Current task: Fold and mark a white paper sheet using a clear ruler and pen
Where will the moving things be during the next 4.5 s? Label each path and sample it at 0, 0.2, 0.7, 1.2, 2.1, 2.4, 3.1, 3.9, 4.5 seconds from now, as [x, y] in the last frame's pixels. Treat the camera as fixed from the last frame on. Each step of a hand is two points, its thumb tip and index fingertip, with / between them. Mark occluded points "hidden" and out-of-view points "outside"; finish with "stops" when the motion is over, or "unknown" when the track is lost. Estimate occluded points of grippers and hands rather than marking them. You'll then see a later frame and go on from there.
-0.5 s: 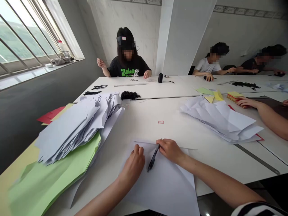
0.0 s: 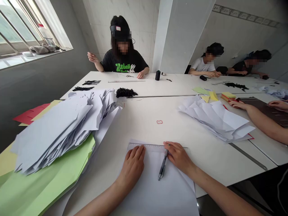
black and grey pen: [163, 164] [178, 169] [180, 173] stops
right hand: [170, 153]/[163, 148] [184, 156]/[177, 150] stops

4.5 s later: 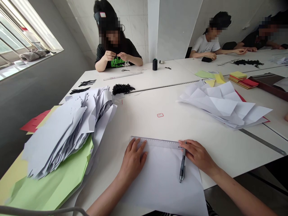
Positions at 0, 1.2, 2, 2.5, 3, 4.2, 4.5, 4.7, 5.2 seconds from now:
creased white paper sheet: [162, 176] [162, 176] [163, 177] [161, 176] [161, 176] [161, 174] [158, 175] [155, 175] [154, 176]
clear plastic ruler: [161, 144] [161, 144] [162, 143] [162, 143] [162, 143] [161, 145] [167, 148] [171, 149] [175, 150]
black and grey pen: [183, 164] [183, 164] [154, 126] [155, 128] [155, 128] [183, 165] [194, 167] [199, 170] [202, 168]
left hand: [145, 153]/[146, 141] [145, 153]/[146, 142] [145, 153]/[146, 142] [145, 153]/[146, 142] [145, 153]/[146, 142] [145, 152]/[146, 141] [141, 154]/[142, 144] [137, 156]/[136, 147] [138, 160]/[139, 151]
right hand: [187, 150]/[179, 144] [187, 150]/[179, 145] [145, 133]/[148, 133] [148, 132]/[154, 133] [148, 133]/[154, 133] [178, 151]/[171, 153] [188, 153]/[180, 154] [193, 155]/[184, 157] [196, 153]/[187, 155]

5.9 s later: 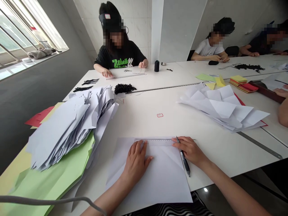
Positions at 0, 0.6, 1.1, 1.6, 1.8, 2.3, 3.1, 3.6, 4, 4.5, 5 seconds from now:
clear plastic ruler: [165, 142] [160, 139] stops
black and grey pen: [184, 157] [174, 148] stops
right hand: [182, 146]/[173, 146] [169, 141]/[165, 139] stops

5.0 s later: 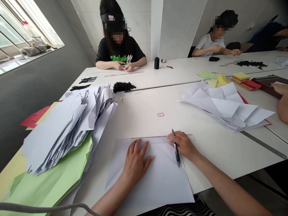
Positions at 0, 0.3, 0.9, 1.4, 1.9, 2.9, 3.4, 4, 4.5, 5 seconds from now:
clear plastic ruler: [162, 139] [162, 140] [162, 140] [163, 140] [163, 140] [171, 142] [181, 142] [181, 139] stops
black and grey pen: [176, 148] [179, 148] [156, 125] [156, 126] [155, 126] [175, 155] [187, 156] [188, 153] stops
right hand: [171, 142]/[167, 139] [172, 140]/[168, 135] [145, 129]/[152, 132] [147, 131]/[154, 133] [147, 131]/[154, 132] [162, 150]/[157, 148] [172, 146]/[167, 147] [174, 143]/[168, 143] stops

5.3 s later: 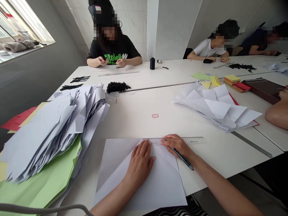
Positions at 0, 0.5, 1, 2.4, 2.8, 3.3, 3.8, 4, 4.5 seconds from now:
creased white paper sheet: [139, 173] [139, 173] [138, 166] [139, 173] [139, 172] [139, 169] [138, 168] [138, 171] [139, 173]
black and grey pen: [180, 155] [180, 155] [179, 152] [175, 126] [185, 141] [179, 144] stops
right hand: [167, 145]/[161, 145] [168, 145]/[161, 145] [166, 143]/[162, 140] [162, 122]/[159, 121] [175, 134]/[173, 132] [171, 137]/[169, 134] stops

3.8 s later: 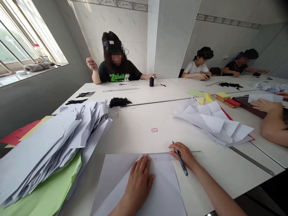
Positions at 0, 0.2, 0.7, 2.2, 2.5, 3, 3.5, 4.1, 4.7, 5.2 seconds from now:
black and grey pen: [180, 159] [180, 158] [181, 159] [180, 159] [180, 159] [180, 159] [172, 141] [170, 142] stops
right hand: [172, 152]/[169, 149] [172, 152]/[170, 149] [172, 152]/[170, 149] [170, 155]/[170, 148] [170, 155]/[169, 148] [170, 155]/[169, 149] [161, 143]/[161, 144] [160, 146]/[167, 147] stops

